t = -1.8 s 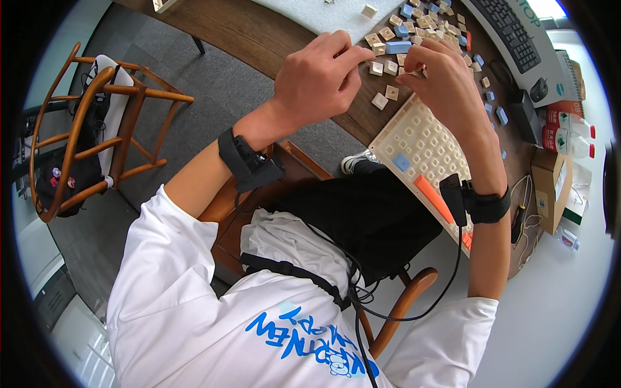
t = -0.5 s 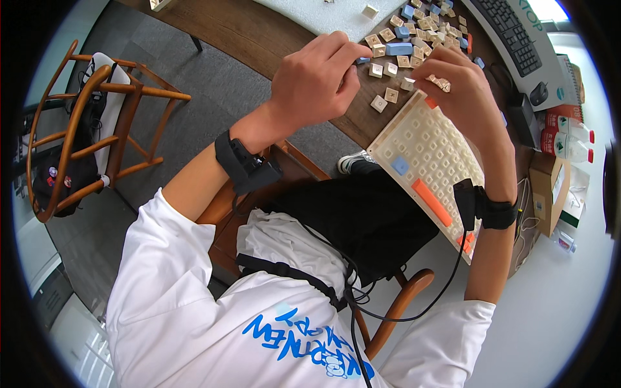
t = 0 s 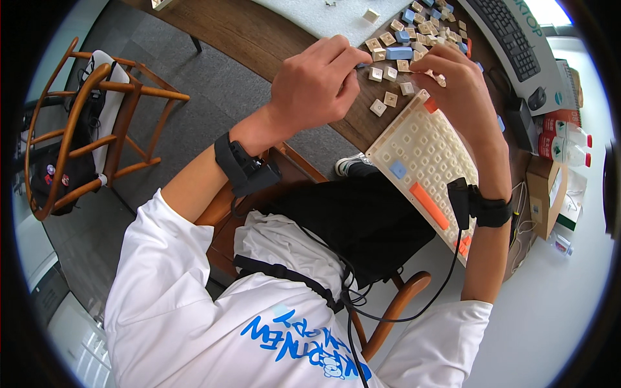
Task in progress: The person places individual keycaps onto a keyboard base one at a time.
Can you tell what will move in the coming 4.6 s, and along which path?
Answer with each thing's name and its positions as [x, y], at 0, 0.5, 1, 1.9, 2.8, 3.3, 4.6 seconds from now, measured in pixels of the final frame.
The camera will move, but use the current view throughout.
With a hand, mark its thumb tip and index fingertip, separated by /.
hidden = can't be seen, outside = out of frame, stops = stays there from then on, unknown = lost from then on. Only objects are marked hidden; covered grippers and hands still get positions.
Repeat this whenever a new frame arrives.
cream keycap: hidden [404, 63] [399, 64] [397, 74] stops
left hand: [352, 68]/[371, 60] [352, 69]/[368, 60] [352, 69]/[366, 66] [350, 74]/[357, 72] unknown
right hand: [414, 77]/[414, 69] [408, 70]/[405, 58] [412, 63]/[403, 53] [431, 61]/[432, 55] [427, 83]/[435, 76] [432, 81]/[433, 78] [442, 77]/[439, 73]

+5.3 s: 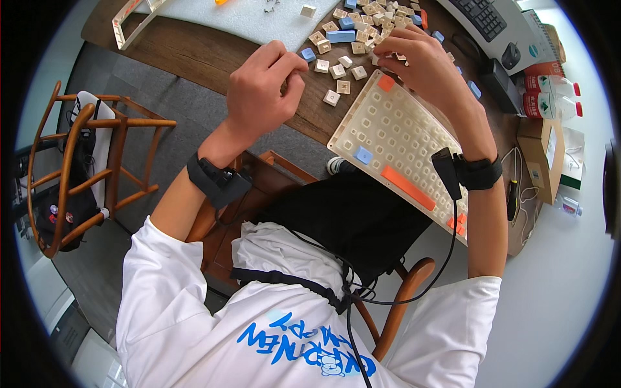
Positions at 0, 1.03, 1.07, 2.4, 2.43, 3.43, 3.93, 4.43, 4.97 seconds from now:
cream keycap: [376, 59] [400, 89] stops
right hand: [380, 59]/[380, 51] [399, 98]/[400, 89] [398, 99]/[400, 90] [398, 94]/[399, 83] [399, 95]/[399, 83] [408, 70]/[407, 62] [408, 65]/[407, 59] [401, 75]/[401, 65] [402, 74]/[412, 68]

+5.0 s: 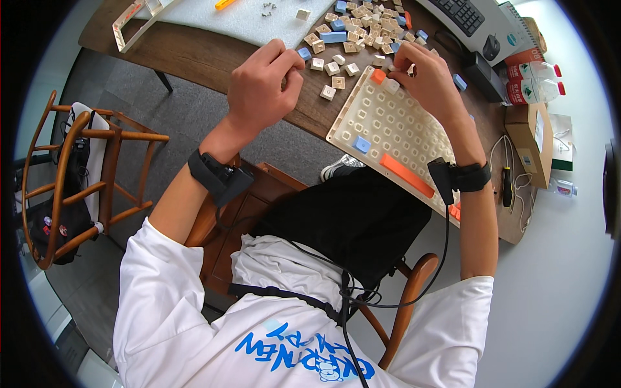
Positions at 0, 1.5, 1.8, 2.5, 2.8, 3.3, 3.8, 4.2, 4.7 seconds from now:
right hand: [391, 71]/[400, 65] [411, 73]/[412, 64] [411, 72]/[411, 65] [416, 71]/[406, 63] [412, 63]/[410, 55] [418, 70]/[420, 59] [433, 62]/[431, 53] [421, 54]/[416, 44] [422, 55]/[418, 46]

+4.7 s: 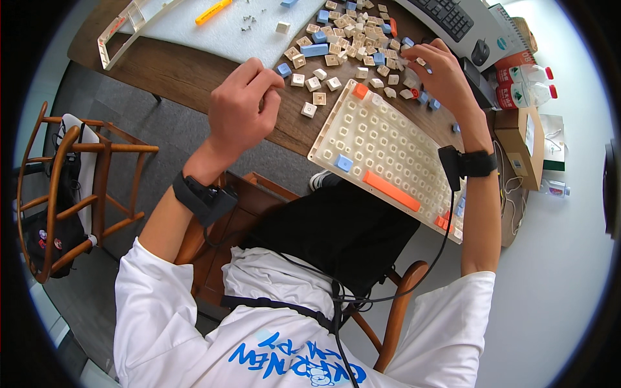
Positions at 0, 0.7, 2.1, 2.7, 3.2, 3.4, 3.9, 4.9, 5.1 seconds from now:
right hand: [409, 64]/[405, 55] [407, 52]/[404, 43] [391, 57]/[397, 47] [398, 52]/[400, 46] [396, 67]/[397, 61] [395, 71]/[397, 61] [398, 69]/[397, 62] [389, 40]/[384, 32] [394, 41]/[388, 37]

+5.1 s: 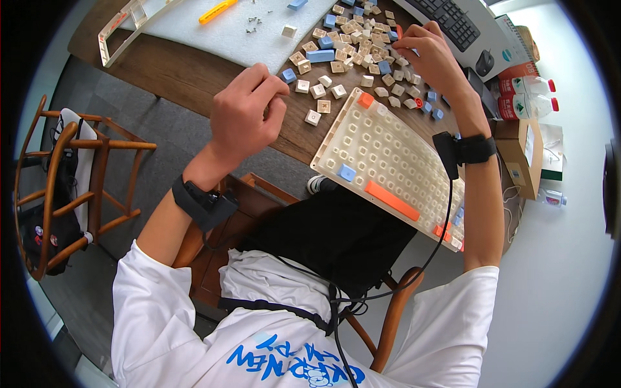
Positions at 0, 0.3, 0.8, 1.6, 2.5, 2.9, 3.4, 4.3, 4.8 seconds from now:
right hand: [400, 49]/[395, 45] [404, 44]/[400, 37] [390, 42]/[389, 32] [390, 45]/[395, 37] [390, 46]/[387, 39] [396, 50]/[399, 40] [393, 50]/[389, 42] [382, 32]/[381, 22] [383, 25]/[379, 20]

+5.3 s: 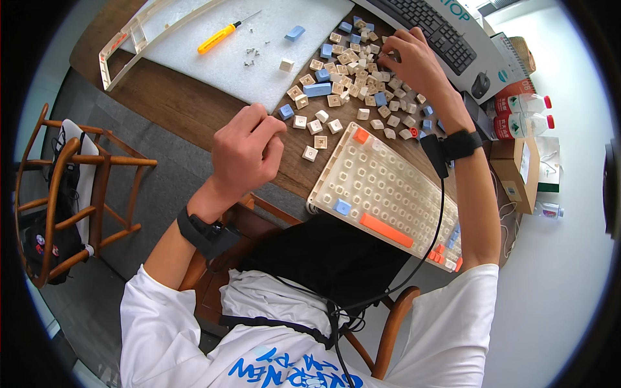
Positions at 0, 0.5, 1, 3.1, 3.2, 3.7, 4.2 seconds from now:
cream keycap: hidden [383, 60] [386, 52] [390, 48] [390, 48] hidden hidden
right hand: [382, 56]/[385, 50] [386, 57]/[386, 51] [388, 50]/[389, 43] [397, 43]/[391, 38] [395, 39]/[391, 34] [375, 37]/[378, 32] [383, 32]/[378, 29]

